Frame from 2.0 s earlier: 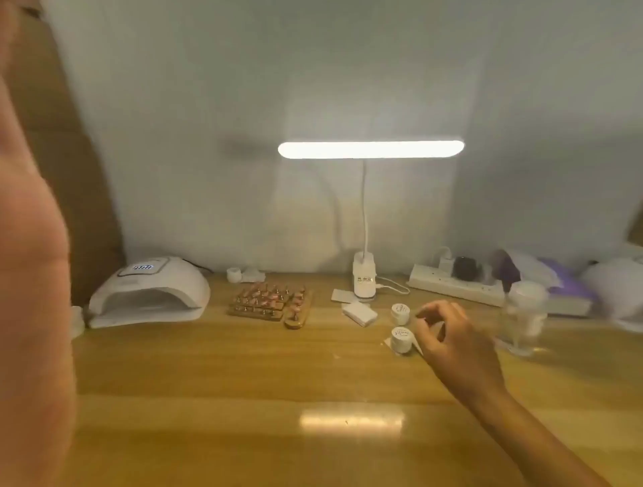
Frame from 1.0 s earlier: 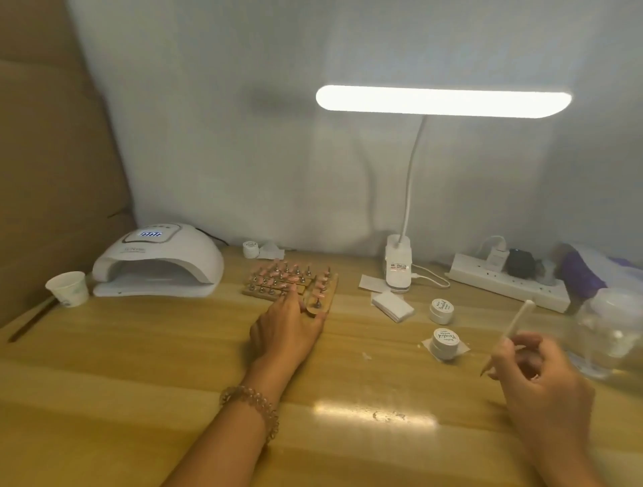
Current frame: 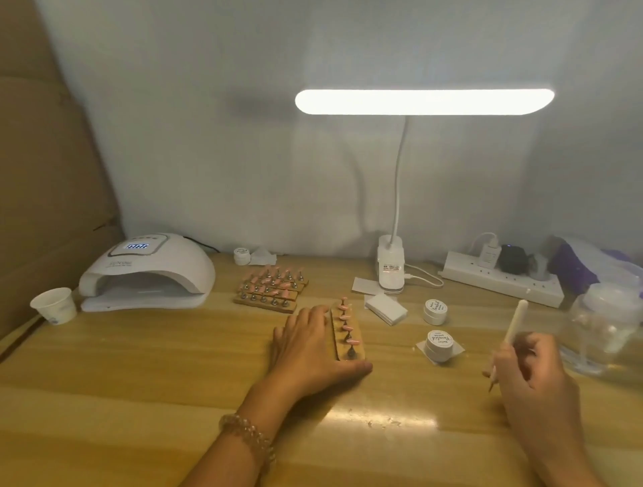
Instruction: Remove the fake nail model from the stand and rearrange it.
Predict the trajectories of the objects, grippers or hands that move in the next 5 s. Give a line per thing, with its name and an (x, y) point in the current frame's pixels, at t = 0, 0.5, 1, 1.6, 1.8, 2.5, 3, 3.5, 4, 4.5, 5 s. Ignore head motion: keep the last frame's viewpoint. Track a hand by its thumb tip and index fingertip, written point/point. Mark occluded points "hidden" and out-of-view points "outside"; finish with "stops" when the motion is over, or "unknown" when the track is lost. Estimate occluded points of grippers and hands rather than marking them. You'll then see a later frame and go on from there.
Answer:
white dotting pen: (509, 339) (499, 329) (526, 343) (497, 341) (509, 358) (427, 385) (418, 389) (427, 393) (423, 393) (422, 406) (401, 397)
oblong wooden nail stand: (348, 334) (335, 335) (370, 344) (352, 370) (352, 367) (355, 382) (361, 394) (361, 395) (362, 397) (370, 403) (370, 407)
pink fake nail on metal holder: hidden hidden hidden (318, 360) (317, 356) (323, 363) (327, 378) (326, 382) (326, 384) hidden hidden
left hand: (372, 363)/(332, 307) (307, 353)/(311, 324) (356, 372)/(349, 317) (319, 384)/(329, 346) (315, 377)/(325, 343) (335, 375)/(338, 356) (355, 392)/(357, 373) (347, 397)/(349, 378) (346, 400)/(352, 376) (364, 407)/(364, 386) (368, 397)/(365, 391)
right hand: (495, 338)/(500, 349) (485, 335)/(492, 340) (511, 348)/(509, 346) (486, 343)/(490, 352) (483, 337)/(501, 358) (391, 379)/(410, 360) (379, 390)/(398, 361) (394, 387)/(409, 365) (394, 386)/(408, 362) (395, 395)/(407, 365) (378, 384)/(384, 364)

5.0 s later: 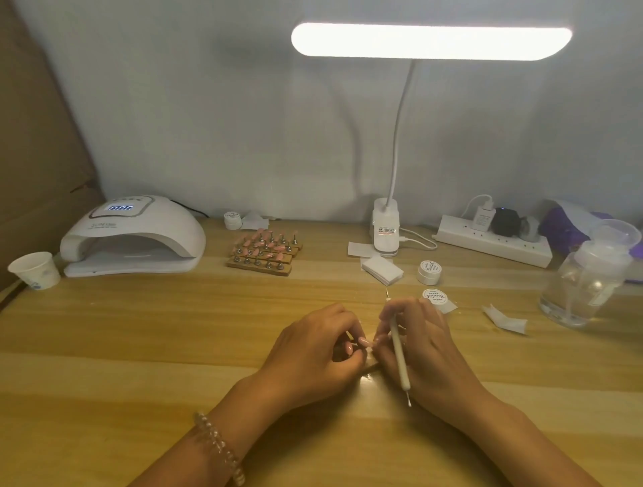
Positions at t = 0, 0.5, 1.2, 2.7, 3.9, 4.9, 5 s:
white dotting pen: (399, 350) (412, 343) (411, 347) (410, 350) (429, 354) (453, 320) (453, 323)
oblong wooden nail stand: (370, 359) (376, 357) (371, 357) (369, 357) (378, 339) (373, 315) (374, 315)
pink fake nail on metal holder: hidden hidden hidden hidden (347, 320) (343, 306) (343, 303)
left hand: (367, 351)/(363, 346) (374, 352)/(365, 343) (374, 367)/(359, 344) (359, 356)/(352, 350) (347, 344)/(345, 303) (349, 317)/(339, 283) (356, 321)/(340, 290)
right hand: (376, 340)/(383, 319) (387, 346)/(397, 316) (385, 349)/(402, 320) (384, 351)/(404, 320) (389, 362)/(412, 330) (422, 313)/(444, 298) (417, 315)/(442, 298)

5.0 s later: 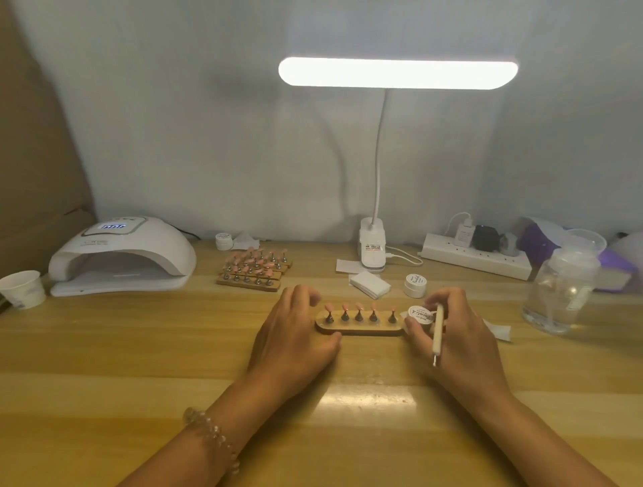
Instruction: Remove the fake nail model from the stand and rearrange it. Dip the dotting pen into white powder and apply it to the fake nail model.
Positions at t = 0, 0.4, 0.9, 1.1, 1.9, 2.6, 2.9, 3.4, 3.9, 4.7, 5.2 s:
white dotting pen: (438, 329) (409, 355) (408, 353) (397, 360) (451, 328) (469, 318) (433, 338) (426, 340) (408, 318) (436, 323) (409, 330)
small white powder jar: (418, 322) (368, 343) (365, 343) (358, 345) (361, 349) (365, 357) (362, 352) stops
white labelled jar lid: (420, 314) (375, 337) (372, 339) (366, 339) (423, 318) (416, 326) (416, 326) (416, 326) (416, 326) (416, 326) hidden
left hand: (343, 331)/(327, 299) (374, 360)/(372, 341) (378, 361)/(365, 342) (374, 362)/(353, 334) (368, 369)/(368, 336) (375, 374)/(369, 347) (372, 369)/(365, 343) (376, 371)/(369, 342) (373, 368)/(358, 341) stops
right hand: (403, 323)/(426, 305) (361, 344)/(385, 323) (366, 347)/(373, 325) (358, 352)/(365, 334) (432, 310)/(421, 324) (446, 292)/(430, 299) (394, 310)/(391, 335) (383, 323)/(398, 347) (422, 304)/(407, 286) (425, 298)/(429, 313) (397, 311)/(386, 333)

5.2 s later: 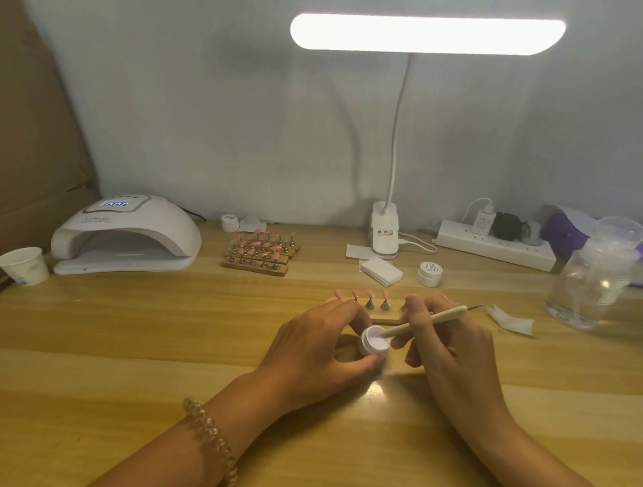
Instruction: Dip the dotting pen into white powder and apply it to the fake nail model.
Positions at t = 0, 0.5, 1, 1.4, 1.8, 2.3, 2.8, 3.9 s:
white dotting pen: (427, 321) (429, 322) (430, 322) (458, 308) (464, 314) (456, 311) (445, 306) (442, 332)
small white powder jar: (375, 341) (375, 342) (374, 343) (357, 325) (302, 294) (307, 298) stops
pink fake nail on metal holder: (340, 295) (340, 295) (340, 295) (340, 295) (340, 295) (340, 295) (341, 303) (376, 338)
left hand: (387, 362)/(372, 335) (387, 363)/(371, 334) (388, 361)/(373, 333) (373, 337)/(356, 318) (310, 294)/(297, 285) (337, 295)/(326, 269) (343, 304)/(342, 303) (376, 348)/(376, 342)
right hand: (415, 300)/(401, 323) (412, 296)/(402, 324) (418, 295)/(403, 323) (454, 281)/(416, 297) (420, 301)/(417, 305) (411, 296)/(408, 304) (404, 292)/(396, 294) (395, 320)/(412, 335)

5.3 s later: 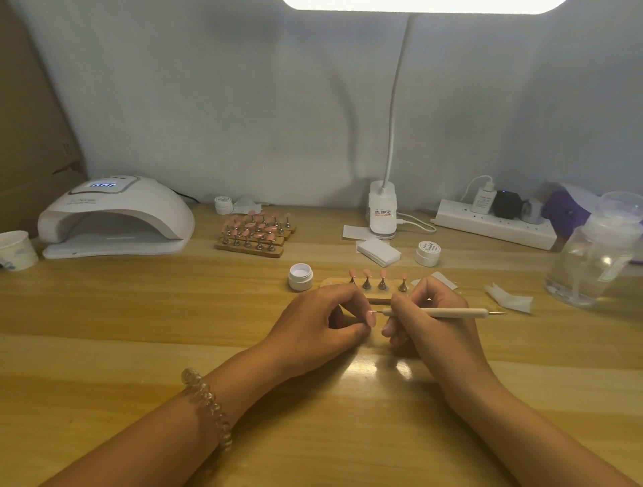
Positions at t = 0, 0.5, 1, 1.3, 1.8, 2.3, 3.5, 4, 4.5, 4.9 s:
white dotting pen: (438, 312) (438, 314) (438, 313) (437, 313) (437, 313) (459, 306) (422, 312) (409, 313) (425, 308) (442, 297)
small white powder jar: (300, 277) (300, 277) (300, 277) (300, 277) (300, 277) (300, 277) (339, 315) (343, 320) (322, 293) (295, 280)
left hand: (371, 329)/(371, 323) (370, 330)/(371, 325) (370, 328)/(372, 325) (369, 329)/(369, 324) (371, 328)/(371, 325) (374, 324)/(371, 320) (346, 336)/(332, 305) (350, 342)/(339, 306) (338, 306)/(315, 284) (305, 284)/(290, 268)
right hand: (390, 302)/(405, 315) (389, 302)/(405, 316) (390, 301)/(404, 314) (388, 302)/(402, 316) (389, 301)/(402, 315) (414, 267)/(414, 293) (383, 291)/(395, 315) (369, 298)/(386, 317) (391, 283)/(395, 300) (407, 273)/(394, 289)

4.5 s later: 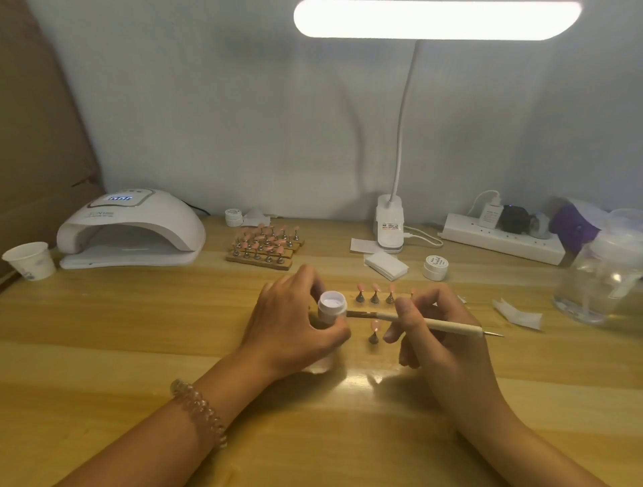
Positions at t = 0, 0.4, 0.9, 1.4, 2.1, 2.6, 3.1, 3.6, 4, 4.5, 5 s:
white dotting pen: (434, 324) (451, 313) (457, 322) (451, 330) (446, 332) (445, 331) (448, 331) (459, 328) (481, 328) (455, 332) (448, 333)
small white powder jar: (332, 307) (305, 293) stops
left hand: (347, 320)/(324, 297) (313, 297)/(299, 280) (378, 335)/(373, 327) (378, 342)/(377, 337) stops
right hand: (400, 299)/(404, 316) (415, 288)/(403, 304) (408, 297)/(420, 317) (401, 315)/(419, 327) (397, 321)/(414, 332) (398, 319)/(415, 332) (398, 315)/(413, 331) (410, 302)/(424, 322) (425, 299)/(439, 318) (401, 317)/(418, 332) (397, 327)/(412, 334)

